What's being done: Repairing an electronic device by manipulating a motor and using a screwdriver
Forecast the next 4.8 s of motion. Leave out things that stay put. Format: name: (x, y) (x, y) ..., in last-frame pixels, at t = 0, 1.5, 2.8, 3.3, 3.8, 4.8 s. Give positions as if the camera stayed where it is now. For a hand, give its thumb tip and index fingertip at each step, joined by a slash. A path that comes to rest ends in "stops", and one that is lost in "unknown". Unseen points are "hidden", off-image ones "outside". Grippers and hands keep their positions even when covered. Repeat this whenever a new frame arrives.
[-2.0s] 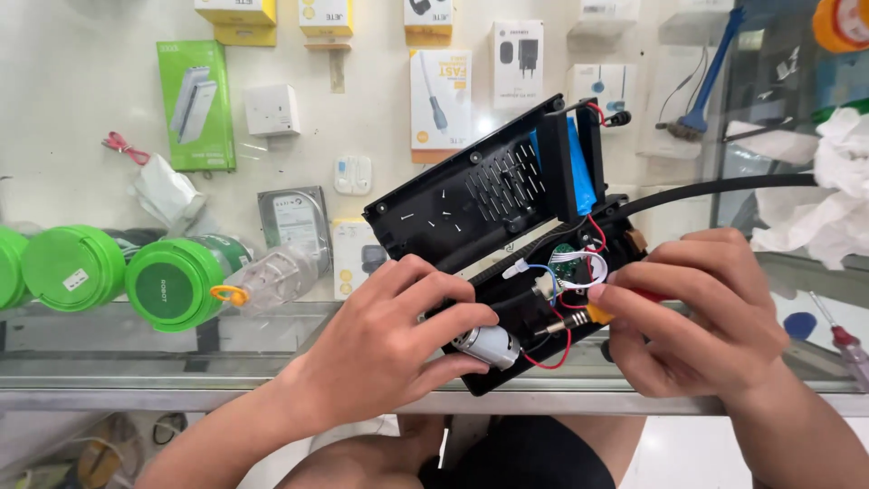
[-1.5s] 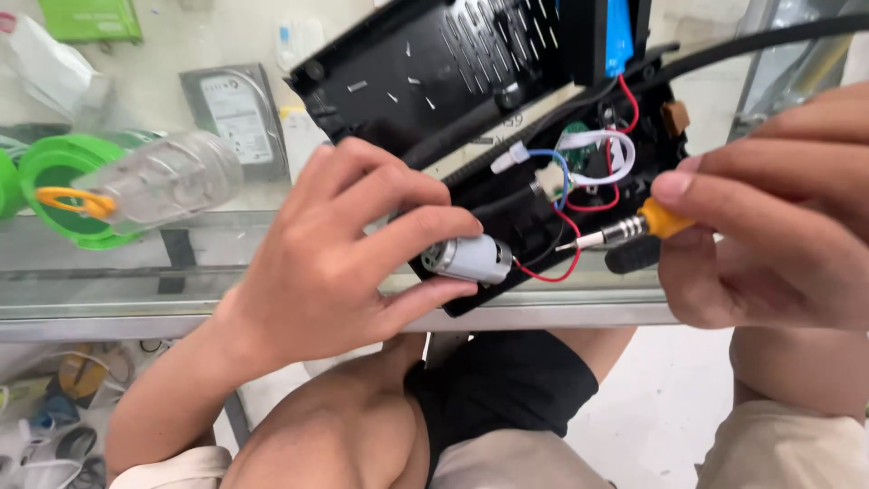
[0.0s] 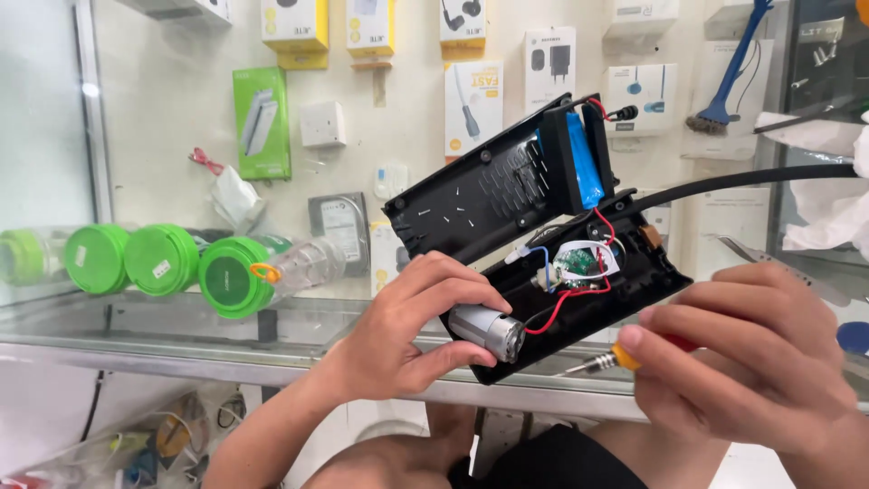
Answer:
silver cylindrical motor: (486, 331) (473, 334) stops
red and yellow screwdriver: (645, 352) (597, 357) (595, 354) (578, 361) (574, 352) (594, 349)
left hand: (490, 356)/(502, 307) (482, 355)/(489, 314) (485, 366)/(471, 323) stops
right hand: (642, 343)/(621, 334) (569, 340)/(555, 353) (570, 349)/(547, 335) (586, 349)/(549, 331) (568, 347)/(548, 332) (564, 349)/(546, 332)

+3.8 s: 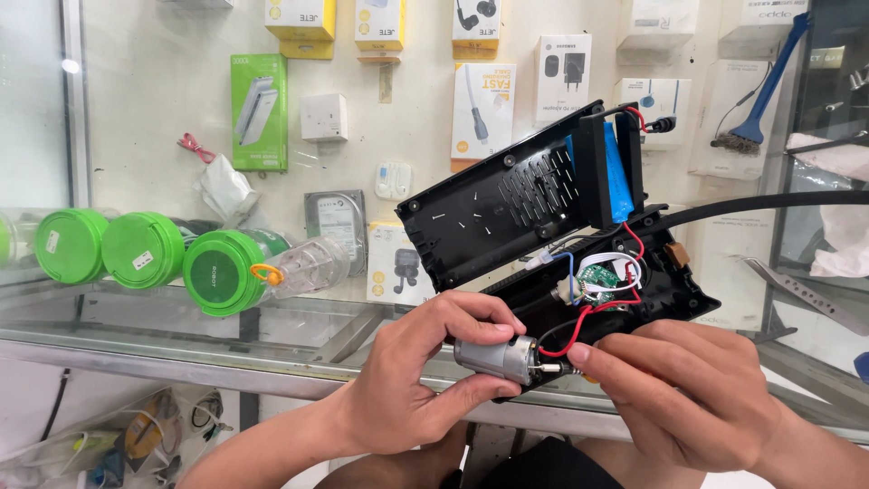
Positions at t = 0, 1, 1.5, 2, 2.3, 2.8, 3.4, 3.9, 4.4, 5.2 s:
red and yellow screwdriver: (611, 376) (630, 373) (634, 374) (631, 369) (626, 367) (624, 366) (625, 386) (631, 387) (629, 388) (604, 386)
left hand: (512, 387)/(498, 338) (516, 385)/(502, 341) (519, 385)/(501, 343) (512, 380)/(500, 330) (509, 376)/(498, 327) (507, 374)/(495, 327) (490, 378)/(495, 332) (486, 376)/(502, 335) (487, 377)/(503, 337) (497, 395)/(504, 340)
right hand: (603, 370)/(583, 352) (595, 370)/(579, 352) (593, 373)/(578, 357) (609, 370)/(598, 351) (609, 372)/(596, 351) (609, 370)/(590, 351) (600, 374)/(582, 367) (633, 342)/(580, 370) (613, 372)/(581, 375) (574, 411)/(570, 381)

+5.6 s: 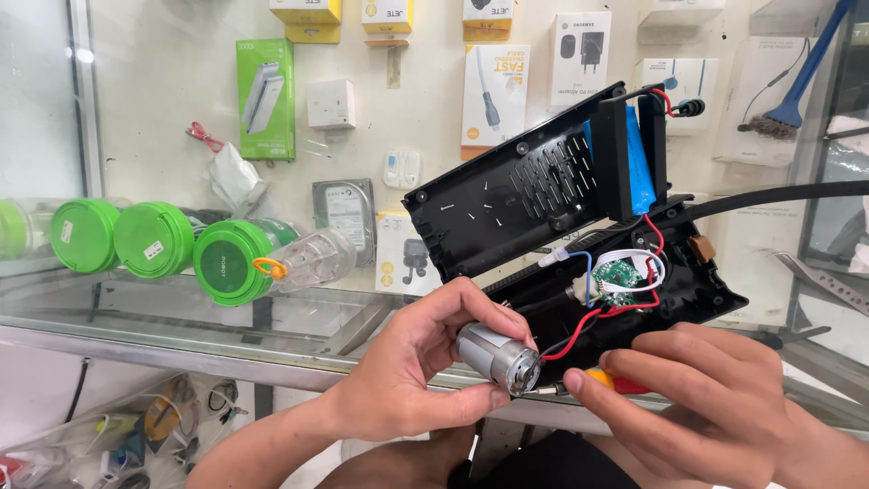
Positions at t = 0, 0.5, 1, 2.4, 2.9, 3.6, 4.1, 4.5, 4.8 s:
red and yellow screwdriver: (614, 383) (619, 370) (629, 366) (636, 371) (635, 370) (621, 366) (622, 370) (634, 380) (647, 383)
left hand: (507, 396)/(512, 340) (511, 387)/(518, 326) (515, 384)/(519, 320) (511, 387)/(522, 328) (511, 388)/(522, 328) (512, 391)/(528, 337) (511, 390)/(529, 340) (510, 391)/(525, 341) (505, 390)/(515, 338)
right hand: (584, 401)/(577, 381) (602, 374)/(576, 363) (599, 373)/(579, 361) (599, 373)/(579, 358) (602, 373)/(581, 359) (608, 371)/(578, 364) (611, 382)/(573, 368) (620, 388)/(585, 372) (616, 375)/(592, 368)

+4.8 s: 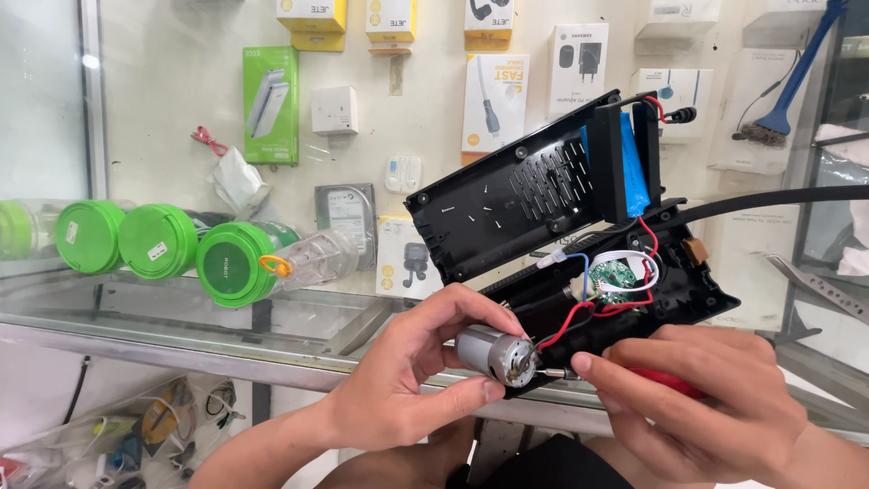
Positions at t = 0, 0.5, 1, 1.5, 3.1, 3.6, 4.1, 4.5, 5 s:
silver cylindrical motor: (496, 355) (497, 355) (502, 362) (505, 362) (520, 347) (514, 354) (521, 360) (518, 352) (527, 361)
red and yellow screwdriver: (638, 378) (643, 386) (620, 382) (618, 378) hidden hidden (780, 316) (795, 312) (795, 312)
curved metal tweezers: (824, 289) (824, 289) (824, 289) (824, 289) (824, 289) (824, 289) (820, 269) (816, 253) (824, 260)
left hand: (501, 384)/(511, 334) (506, 385)/(510, 337) (500, 390)/(521, 347) (509, 390)/(523, 346) (539, 371)/(531, 314) (525, 365)/(526, 335) (534, 366)/(534, 334) (532, 356)/(529, 327) (535, 375)/(534, 332)

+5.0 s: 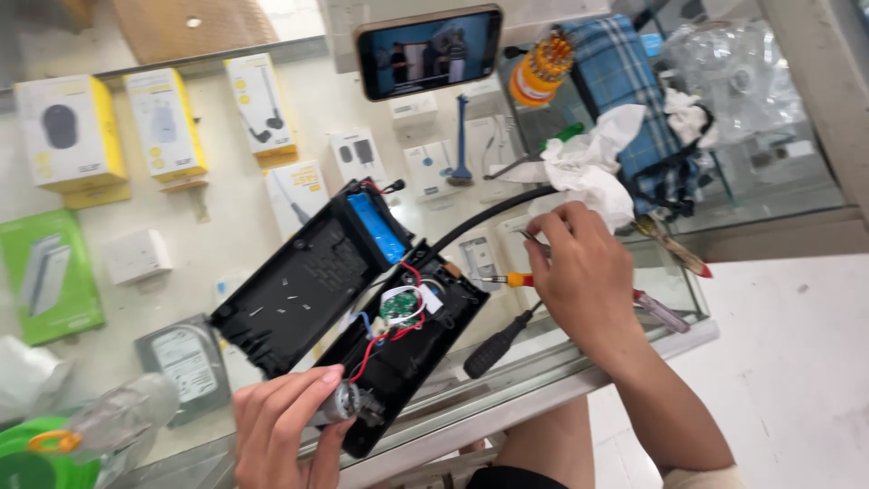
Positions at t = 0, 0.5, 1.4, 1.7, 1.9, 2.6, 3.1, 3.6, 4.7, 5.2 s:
silver cylindrical motor: (334, 405) (315, 416) (315, 418) (318, 417) (318, 418) (324, 420) (330, 421) (335, 423) (339, 417) (337, 416)
curved metal tweezers: (538, 242) (482, 331) hidden hidden hidden (423, 406) (426, 414) (425, 406) (434, 406) (444, 407)
left hand: (344, 413)/(333, 378) (326, 430)/(318, 387) (324, 433)/(320, 388) (326, 432)/(321, 390) (325, 433)/(321, 391) (332, 436)/(328, 393) (336, 438)/(332, 394) (338, 435)/(338, 393) (331, 432)/(350, 387) (327, 425)/(350, 385)
right hand: (532, 240)/(536, 234) (451, 351)/(449, 312) (372, 424)/(362, 407) (373, 427)/(360, 409) (366, 420)/(358, 407) (372, 420)/(369, 418) (382, 422)/(365, 418) (391, 403)/(357, 410) (393, 410)/(374, 418) (408, 421)/(379, 420)

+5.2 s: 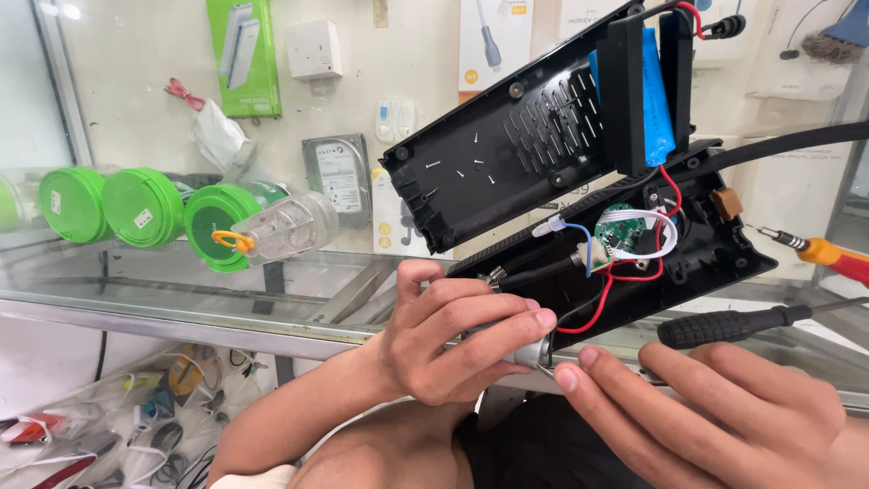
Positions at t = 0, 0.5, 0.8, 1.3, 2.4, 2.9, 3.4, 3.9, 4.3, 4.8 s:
curved metal tweezers: (631, 371) (626, 371) (570, 364) (577, 364) (628, 368) (636, 358) (567, 375) (561, 376) (614, 353) (652, 349)
left hand: (511, 359)/(546, 314) (504, 361)/(537, 312) (502, 360)/(532, 316) (499, 359)/(527, 316) (516, 332)/(528, 325) (510, 336)/(526, 319) (511, 362)/(524, 323) (517, 371)/(528, 329) (513, 371)/(536, 329) (505, 369)/(522, 326)
right hand: (602, 387)/(567, 372) (621, 391)/(585, 371) (584, 369)/(565, 351) (591, 373)/(568, 347) (592, 369)/(570, 355) (600, 364)/(579, 349) (597, 385)/(575, 366) (599, 381)/(567, 366) (591, 383)/(568, 373) (616, 373)/(589, 350)

